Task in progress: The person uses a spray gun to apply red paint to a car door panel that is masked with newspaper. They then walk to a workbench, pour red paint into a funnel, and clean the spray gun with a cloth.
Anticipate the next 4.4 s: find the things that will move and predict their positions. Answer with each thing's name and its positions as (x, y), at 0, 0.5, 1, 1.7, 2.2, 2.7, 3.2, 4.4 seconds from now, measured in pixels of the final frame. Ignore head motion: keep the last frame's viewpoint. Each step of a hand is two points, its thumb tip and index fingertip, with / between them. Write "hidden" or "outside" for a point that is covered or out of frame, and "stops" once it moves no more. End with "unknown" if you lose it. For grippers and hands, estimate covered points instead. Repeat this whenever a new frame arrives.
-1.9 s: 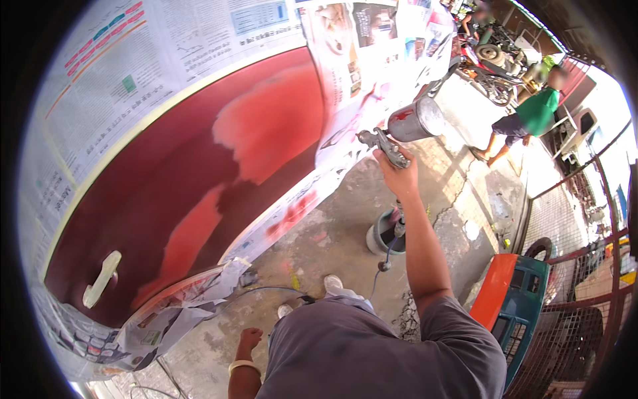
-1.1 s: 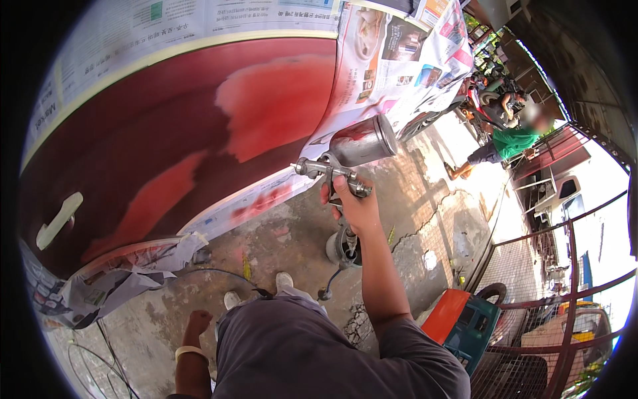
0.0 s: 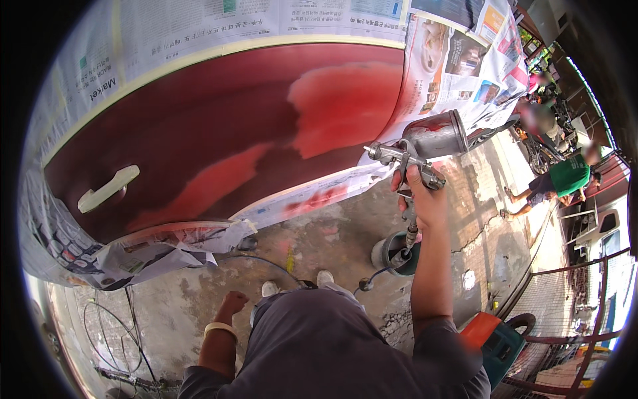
metal spray gun with paint cup: (417, 152) (474, 143) (413, 142) (480, 123) (411, 145) (357, 256) (374, 264) (433, 232)
left hand: (248, 299)/(245, 299) (252, 298)/(250, 299) (245, 294)/(243, 295) (246, 292)/(244, 292) (242, 291)/(240, 290) (246, 294)/(245, 295) (315, 232)/(324, 226) (350, 262)/(348, 260)
right hand: (408, 163)/(400, 169) (447, 142)/(449, 145) (394, 154)/(389, 162) (448, 122)/(452, 119) (389, 168)/(383, 159) (331, 273)/(340, 258) (346, 274)/(357, 262) (429, 239)/(413, 230)

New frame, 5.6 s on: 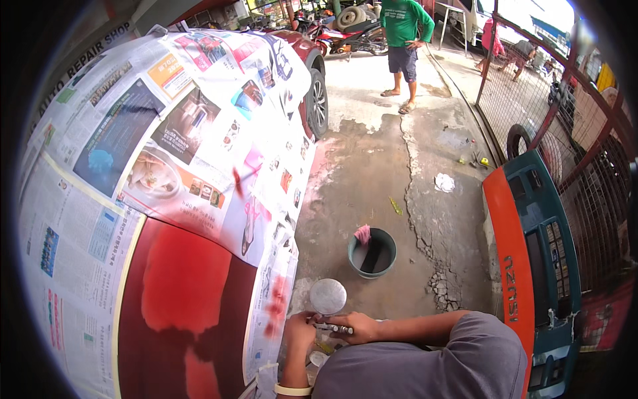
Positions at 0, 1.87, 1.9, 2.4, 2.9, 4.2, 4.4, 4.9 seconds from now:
metal spray gun with paint cup: (329, 310) (341, 300) (340, 298) (335, 294) (335, 295) (346, 296) stops
left hand: (315, 317)/(313, 316) (319, 312)/(315, 314) (320, 310)/(316, 312) (314, 308)/(314, 309) (280, 311)/(279, 307) stops
right hand: (334, 338)/(320, 321) (337, 325)/(326, 315) (338, 325)/(326, 314) (335, 319)/(324, 310) (343, 316)/(327, 307) (352, 319)/(335, 309) stops

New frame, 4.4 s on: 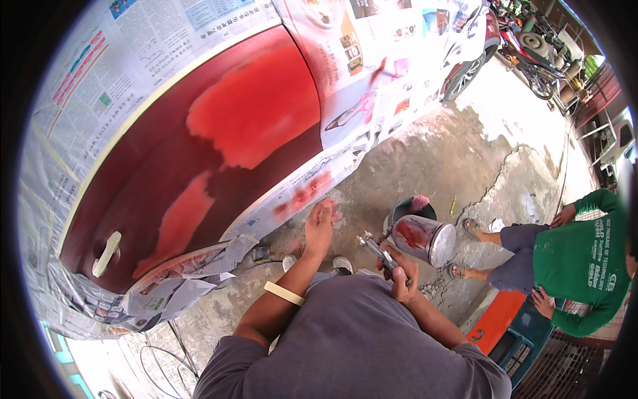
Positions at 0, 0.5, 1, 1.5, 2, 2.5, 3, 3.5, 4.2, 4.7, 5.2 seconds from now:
metal spray gun with paint cup: (407, 244) (407, 245) (406, 245) (408, 243) (405, 240) (405, 239) (402, 244) (384, 244) (385, 234) (382, 238) (374, 246)
left hand: (327, 203)/(331, 199) (327, 205)/(331, 201) (327, 205)/(332, 202) (329, 206)/(334, 204) (329, 207)/(336, 205) (325, 206)/(332, 206) (404, 256)/(413, 212) (396, 242)/(390, 210) (398, 246)/(388, 201) (397, 247)/(385, 207) (386, 258)/(385, 217)
right hand: (396, 269)/(384, 245) (395, 269)/(384, 246) (393, 269)/(383, 247) (396, 266)/(385, 243) (395, 261)/(384, 242) (395, 262)/(382, 241) (377, 270)/(375, 251) (362, 270)/(362, 259) (360, 266)/(359, 255) (356, 266)/(355, 254) (354, 278)/(350, 262)

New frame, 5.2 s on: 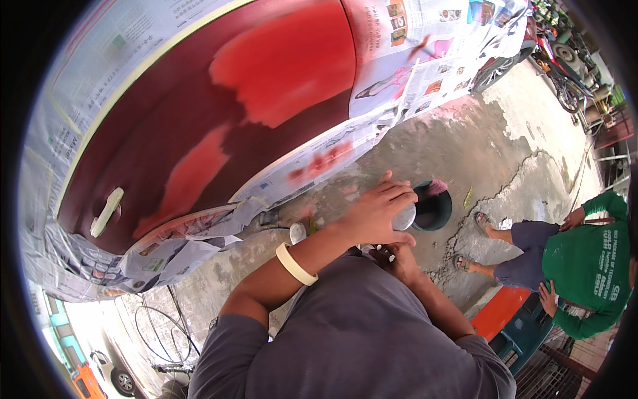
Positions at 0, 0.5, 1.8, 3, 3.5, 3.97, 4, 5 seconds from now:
metal spray gun with paint cup: (399, 225) (394, 220) (362, 232) (304, 279) (305, 273) (304, 282) (303, 283) (298, 295)
left hand: (411, 240)/(416, 197) (365, 212)/(360, 201) (338, 234)/(338, 232) (293, 276)/(293, 273) (294, 273)/(292, 270) (287, 279)/(284, 275) (286, 279)/(284, 275) (280, 290)/(280, 285)
right hand: (371, 255)/(369, 239) (375, 248)/(377, 226) (341, 264)/(343, 241) (282, 310)/(288, 294) (285, 306)/(290, 287) (276, 312)/(280, 293) (278, 311)/(282, 293) (273, 320)/(277, 302)

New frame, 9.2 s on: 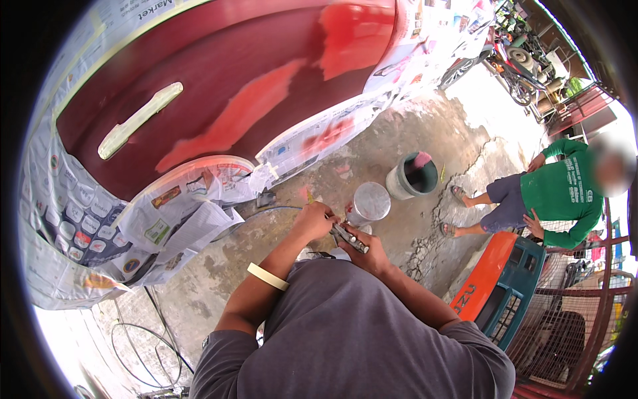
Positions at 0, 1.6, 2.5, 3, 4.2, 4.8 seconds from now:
metal spray gun with paint cup: (363, 214) (361, 216) (356, 212) (353, 205) (356, 221) (355, 213)

